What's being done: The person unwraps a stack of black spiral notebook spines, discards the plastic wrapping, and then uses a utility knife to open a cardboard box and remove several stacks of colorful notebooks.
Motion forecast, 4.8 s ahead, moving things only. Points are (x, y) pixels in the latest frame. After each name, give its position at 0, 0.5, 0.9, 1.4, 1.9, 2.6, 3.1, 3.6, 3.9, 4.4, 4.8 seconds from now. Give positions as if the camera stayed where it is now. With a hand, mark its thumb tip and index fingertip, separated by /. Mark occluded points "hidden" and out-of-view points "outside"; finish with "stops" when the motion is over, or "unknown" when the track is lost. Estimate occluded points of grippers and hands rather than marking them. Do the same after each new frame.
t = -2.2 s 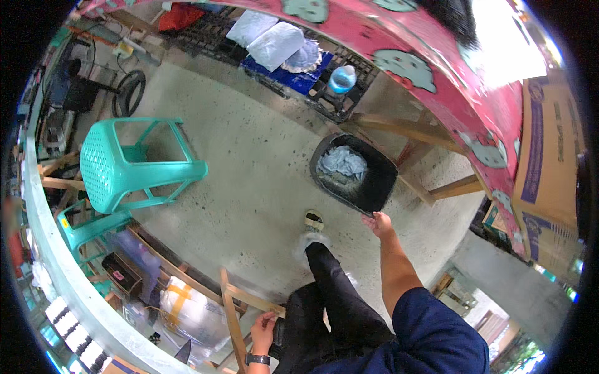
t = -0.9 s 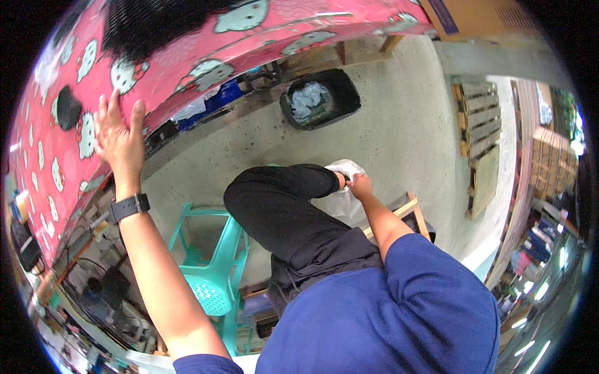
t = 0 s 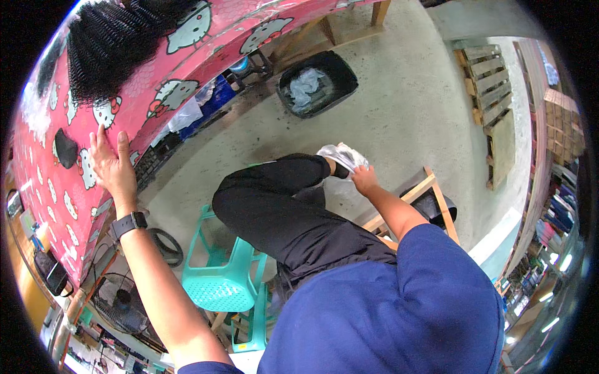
empty clear plastic bag: (343, 159) (327, 155) (345, 162) (362, 101) (325, 121) (333, 81) (339, 81) stops
empty clear plastic bag: (314, 163) (314, 163) (314, 163) (314, 163) (314, 163) (314, 163) (314, 163) (372, 146) (316, 136) (378, 147) (378, 143)
left hand: (122, 133)/(100, 123) (122, 132)/(101, 120) (121, 132)/(99, 122) (129, 131)/(104, 122) (133, 132)/(107, 123) (119, 154)/(96, 143) (116, 151)/(94, 139) stops
right hand: (356, 179)/(355, 180) (336, 172)/(336, 168) (359, 170)/(362, 167) (370, 122)/(373, 120) (345, 98)/(346, 98) (334, 96)/(341, 85) (325, 108)/(326, 106) (385, 174)/(391, 168) (368, 175)/(369, 172) (385, 174)/(386, 174) (392, 154)/(395, 156)

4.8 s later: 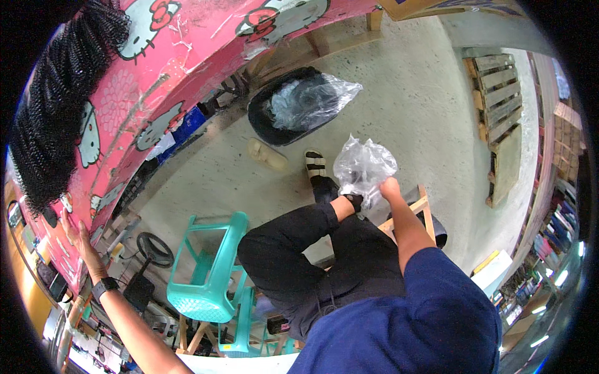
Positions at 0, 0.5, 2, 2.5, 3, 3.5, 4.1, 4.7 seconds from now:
empty clear plastic bag: (363, 168) (373, 139) hidden hidden hidden hidden hidden hidden
teal plastic stool: (208, 269) (208, 269) (208, 269) (208, 269) (205, 278) (183, 252) (153, 249) (153, 249)
left hand: (78, 221)/(64, 208) (77, 221)/(65, 209) (96, 203)/(72, 200) (180, 250)/(168, 246) (216, 274)/(214, 267) (200, 240)/(194, 232) (55, 265)/(59, 258) unknown
right hand: (378, 182)/(382, 183) (392, 119)/(395, 118) (346, 168)/(346, 161) (278, 150)/(277, 140) (189, 222)/(200, 205) unknown

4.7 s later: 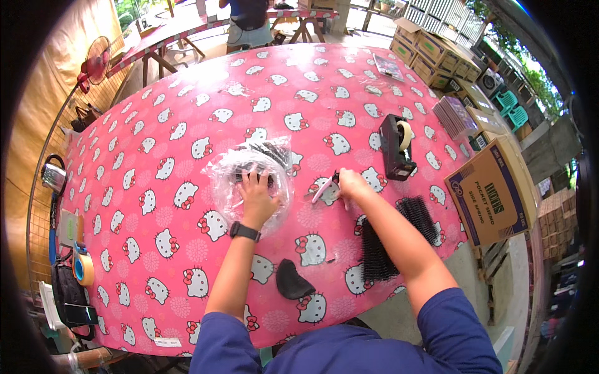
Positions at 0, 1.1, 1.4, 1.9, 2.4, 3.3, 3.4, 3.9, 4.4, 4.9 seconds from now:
pink-handled cutting pliers: (329, 185) (492, 264) (489, 269) (487, 250) (539, 219) (497, 130) (495, 129) (521, 183) (531, 247) (518, 233)
clear bag of black scraps: (250, 180) (241, 174) (315, 125) (319, 126) (313, 132) (377, 139) stops
brown cardboard box with purple stripes: (493, 193) (493, 193) (493, 193) (493, 193) (493, 193) (515, 191) (517, 192) stops
left hand: (282, 199)/(267, 169) (237, 142)/(237, 141) (332, 114)/(323, 110) (319, 135)/(299, 120) (299, 130)/(295, 131) (520, 211)/(517, 197) (520, 210)/(518, 196) (521, 194)/(518, 185) (527, 185)/(521, 177) (530, 175)/(522, 170)
right hand: (343, 192)/(344, 178) (488, 270)/(485, 265) (489, 277)/(487, 272) (492, 257)/(491, 253) (547, 218)/(546, 214) (497, 131)/(501, 129) (496, 130)/(498, 123) (522, 178)/(524, 171) (533, 241)/(532, 241) (528, 228)/(523, 232)

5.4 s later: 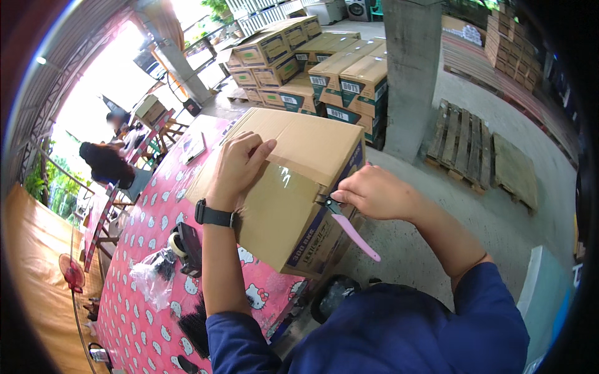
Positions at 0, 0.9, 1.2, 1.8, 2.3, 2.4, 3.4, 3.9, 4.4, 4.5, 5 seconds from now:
pink-handled cutting pliers: (344, 221) (356, 212) (350, 211) (407, 212) (378, 194) (347, 190) (210, 125) (199, 129) (171, 80) (247, 51) (312, 124)
brown cardboard box with purple stripes: (284, 190) (279, 192) (274, 194) (277, 194) (276, 206) (279, 199) (282, 198) (272, 206) (281, 195) (293, 185) (279, 187)
left hand: (272, 143)/(255, 156) (180, 273)/(182, 276) (216, 268)/(203, 272) (260, 153)/(262, 137) (254, 130)/(252, 121) (259, 130)/(245, 136) (275, 138)/(258, 127) (265, 140)/(258, 124) (288, 99)/(273, 70) (315, 88)/(305, 62) (251, 150)/(248, 123)
right hand: (335, 198)/(349, 201) (346, 186)/(355, 197) (342, 182)/(351, 188) (412, 204)/(411, 207) (382, 194)/(373, 175) (350, 180)/(338, 153) (220, 125)/(222, 120) (213, 132)/(213, 124) (188, 91)/(191, 79) (233, 61)/(247, 46) (285, 152)/(273, 146)

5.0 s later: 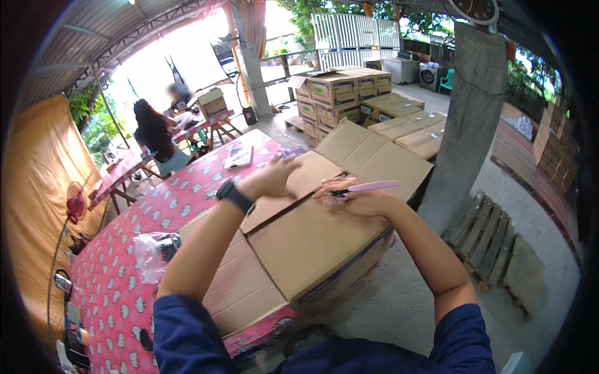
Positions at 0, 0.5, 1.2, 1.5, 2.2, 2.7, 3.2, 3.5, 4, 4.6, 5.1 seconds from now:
pink-handled cutting pliers: (360, 189) (466, 256) (402, 294) (410, 297) (298, 358) (287, 332) (196, 281) (169, 283) (156, 306) stops
stack of clear plastic sleeves: hidden (288, 223) (307, 210) (302, 221) (172, 284) (225, 263) stops
pile of black spiral coils: (171, 315) (171, 315) (171, 315) (171, 315) (171, 315) (171, 315) (171, 315) (163, 321) (186, 321) (206, 317) (206, 317)
left hand: (298, 188)/(304, 163) (237, 179)/(237, 170) (270, 251)/(289, 230) (267, 250)/(273, 247) (142, 265)/(149, 265) (208, 249)/(191, 242) (155, 323)/(159, 318) (185, 328)/(182, 320) (172, 331)/(181, 328) (230, 230)/(241, 209) (286, 198)/(283, 183)
right hand: (329, 204)/(320, 195) (418, 249)/(414, 258) (379, 283)/(373, 282) (387, 289)/(380, 290) (263, 363)/(262, 362) (262, 335)/(268, 331) (195, 286)/(195, 281) (169, 280)/(170, 280) (155, 306)/(148, 298) (318, 265)/(320, 247) (300, 274)/(298, 257)

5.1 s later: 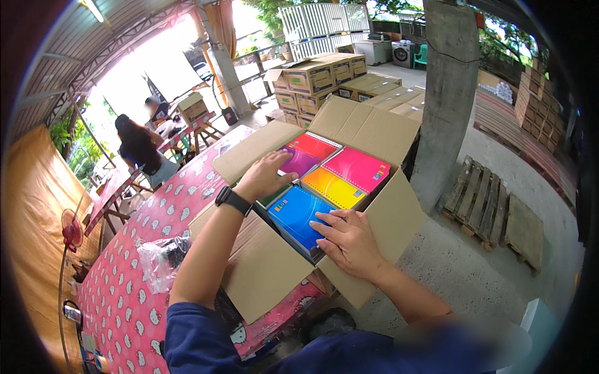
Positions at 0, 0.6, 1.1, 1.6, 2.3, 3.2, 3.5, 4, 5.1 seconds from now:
stack of blue notebooks: (301, 217) (304, 220) (299, 223) (303, 220) (308, 210) (200, 296) (184, 314) (178, 319) (171, 342)
left hand: (295, 175)/(290, 162) (284, 198)/(271, 217) (294, 205)/(295, 218) (294, 199)/(297, 214) (302, 196)/(301, 205) (180, 312)/(192, 281) (162, 331)/(181, 297) (160, 333)/(176, 312) (155, 348)/(168, 335)
right hand: (323, 242)/(318, 226) (356, 240)/(353, 232) (358, 254)/(354, 246) (362, 256)/(356, 247) (360, 249)/(357, 243) (284, 275)/(269, 262) (202, 304)/(203, 301) (295, 195)/(301, 185) (171, 336)/(176, 328)

